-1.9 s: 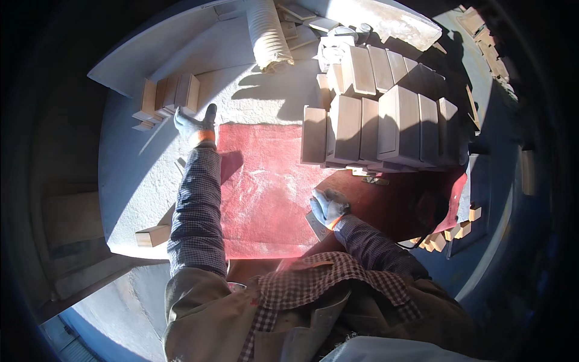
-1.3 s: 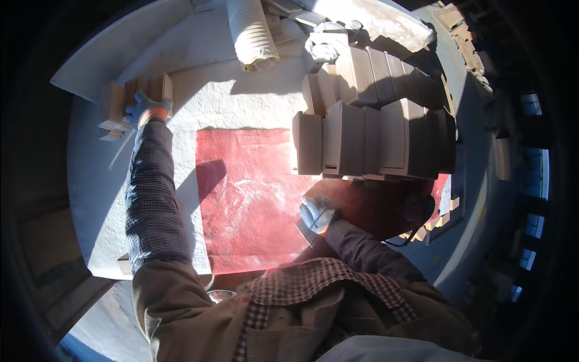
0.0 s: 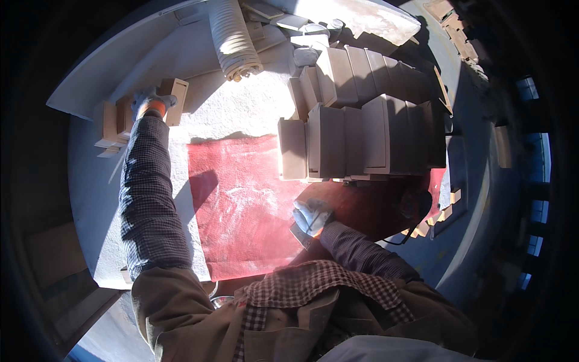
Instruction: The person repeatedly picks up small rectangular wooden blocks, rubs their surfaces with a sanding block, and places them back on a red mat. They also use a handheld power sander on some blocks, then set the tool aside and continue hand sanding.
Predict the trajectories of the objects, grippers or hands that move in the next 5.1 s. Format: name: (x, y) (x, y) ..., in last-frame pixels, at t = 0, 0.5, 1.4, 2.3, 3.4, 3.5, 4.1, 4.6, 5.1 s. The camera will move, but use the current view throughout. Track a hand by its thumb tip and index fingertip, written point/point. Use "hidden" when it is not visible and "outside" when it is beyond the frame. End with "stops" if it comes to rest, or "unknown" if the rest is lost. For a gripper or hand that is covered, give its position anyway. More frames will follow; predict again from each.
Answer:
dark flat sanding block: (302, 233) (302, 235) (309, 205) hidden hidden hidden (278, 209) (286, 249) (278, 292)
rectangular wooden block: (174, 100) (174, 100) (266, 234) (278, 218) (273, 236) stops
rectangular wooden block: (152, 98) (155, 99) (205, 205) stops
left hand: (173, 101)/(158, 83) (172, 99)/(152, 93) (263, 241)/(249, 227) (260, 221)/(273, 205) (314, 278)/(308, 275) (315, 274)/(309, 271) (310, 271)/(308, 268) (304, 270)/(305, 267) (284, 299)/(284, 291)
right hand: (296, 214)/(296, 206) (297, 213)/(296, 211) (315, 180)/(316, 181) (312, 224)/(322, 207) (309, 241)/(306, 234) (304, 233)/(301, 228) (276, 207)/(270, 205) (282, 246)/(282, 241) (296, 293)/(287, 288)

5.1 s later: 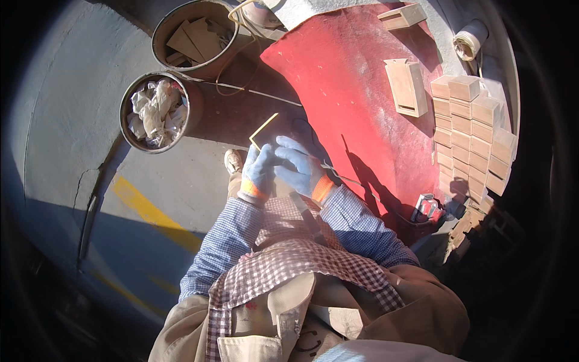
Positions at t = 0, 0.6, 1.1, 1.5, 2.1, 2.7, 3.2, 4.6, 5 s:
dark flat sanding block: (270, 136) (379, 144) (396, 162) (400, 175) (391, 110) (410, 117) (392, 138) (382, 166) (372, 99)
rectangular wooden block: (406, 87) (406, 87) (401, 92) (406, 96) (380, 101) (384, 108) (399, 108) (413, 108) (392, 114)
left hand: (268, 149)/(274, 143) (373, 131)/(359, 108) (407, 107)/(399, 71) (381, 106)/(412, 93) (364, 108)/(376, 84) (361, 109)/(369, 89) (371, 112)/(385, 87) (394, 121)/(411, 95) (369, 98)/(369, 83)
right hand: (285, 160)/(282, 144) (388, 143)/(389, 135) (411, 163)/(410, 161) (413, 180)/(413, 175) (396, 100)/(408, 99) (405, 81)/(417, 80) (417, 113)/(414, 121) (413, 151)/(404, 154) (392, 78)/(394, 77)

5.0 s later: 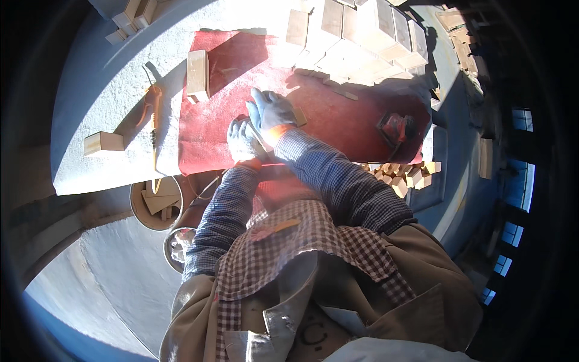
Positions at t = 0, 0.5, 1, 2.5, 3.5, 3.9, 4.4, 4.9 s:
dark flat sanding block: (262, 136) (257, 132) (326, 146) (288, 126) (269, 131) (312, 137) (305, 171) (347, 161)
rectangular wooden block: (284, 123) (286, 124) (286, 120) (267, 124) (264, 133) (274, 119) (296, 119) (371, 117)
left hand: (263, 131)/(253, 120) (272, 133)/(255, 120) (287, 133)/(278, 105) (266, 152)/(238, 121) (271, 145)/(250, 123) (268, 144)/(246, 123) (294, 149)/(279, 128) (354, 134)/(362, 122)
right hand: (253, 108)/(256, 99) (241, 113)/(246, 99) (334, 110)/(334, 114) (279, 96)/(282, 88) (251, 111)/(253, 96) (310, 102)/(311, 106) (302, 137)/(301, 130) (365, 128)/(358, 129)

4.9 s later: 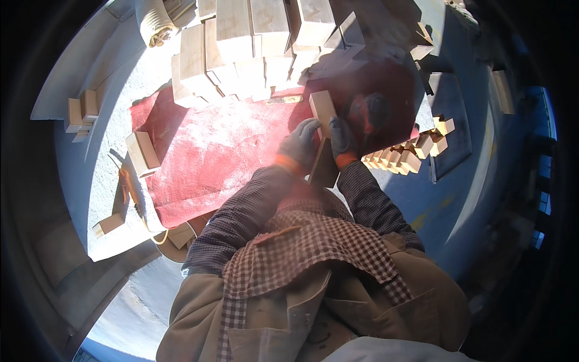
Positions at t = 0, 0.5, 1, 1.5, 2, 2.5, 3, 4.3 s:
dark flat sanding block: (323, 165) (311, 165) (298, 168) (310, 166) (274, 199) (200, 183) (215, 182) (240, 159)
rectangular wooden block: (323, 113) (326, 111) (351, 119) (318, 100) stops
rectangular wooden block: (143, 153) (143, 153) (143, 153) (143, 153) (183, 152) (235, 160) (219, 179) (229, 164)
small wooden-handled knife: (285, 100) (283, 116) hidden hidden hidden hidden hidden hidden
left hand: (315, 137)/(318, 122) (276, 125)/(275, 121) (367, 74)/(367, 66) (269, 149)/(256, 128) (191, 166)/(172, 160) (230, 178)/(216, 167) (232, 182)/(212, 170) (241, 174)/(225, 156)
right hand: (331, 122)/(328, 123) (307, 136)/(326, 124) (292, 137)/(312, 123) (311, 130)/(330, 123) (261, 150)/(268, 149) (183, 165)/(183, 145) (194, 159)/(196, 140) (216, 133)/(228, 119)

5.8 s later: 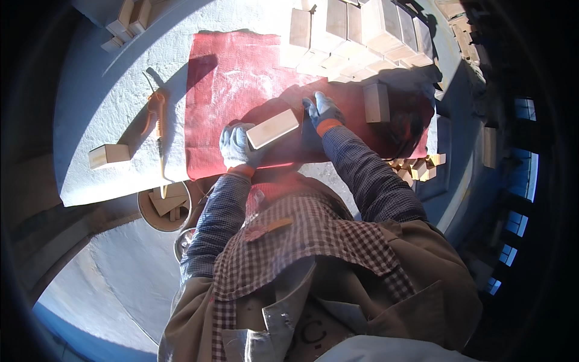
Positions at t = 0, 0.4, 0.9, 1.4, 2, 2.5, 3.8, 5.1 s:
dark flat sanding block: (310, 129) (310, 121) (273, 135) (312, 146) (265, 111) (280, 110) (283, 146) (260, 127)
rectangular wooden block: (272, 129) (272, 124) (263, 129) (259, 123) (256, 127) (256, 123) (366, 103) (366, 103)
rectangular wooden block: (120, 19) (120, 19) (120, 19) (120, 19) (120, 19) (120, 19) (120, 19) (247, 137)
left hand: (271, 142)/(253, 123) (278, 134)/(263, 114) (277, 133)/(262, 116) (265, 132)/(244, 112) (265, 148)/(238, 131) (261, 146)/(236, 130) (231, 73)/(212, 69) (252, 143)/(235, 131)
right hand: (306, 98)/(315, 96) (309, 84)/(312, 78) (255, 92)/(263, 81) (308, 107)/(312, 107) (241, 82)/(248, 76) (265, 81)/(273, 79) (269, 117)/(268, 108) (234, 91)/(242, 78)

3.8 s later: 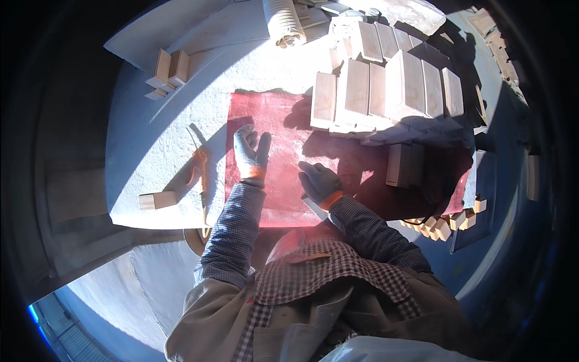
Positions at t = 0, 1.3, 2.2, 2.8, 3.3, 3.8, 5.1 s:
dark flat sanding block: (316, 205) (293, 190) (328, 181) (277, 205) (313, 178) (294, 191) (337, 186)
rectangular wooden block: (159, 70) (281, 197) (285, 190) (285, 187) (292, 188) (278, 194) (285, 191)
left hand: (267, 135)/(250, 128) (287, 201)/(271, 189) (289, 200)/(267, 182) (298, 191)/(289, 175) (298, 192)/(285, 180) (290, 194)/(275, 180) (293, 197)/(270, 175)
right hand: (304, 178)/(303, 167) (268, 155)/(277, 141) (314, 146)/(325, 149) (256, 171)/(261, 158) (301, 149)/(299, 154) (287, 154)/(303, 156) (329, 153)/(343, 155)

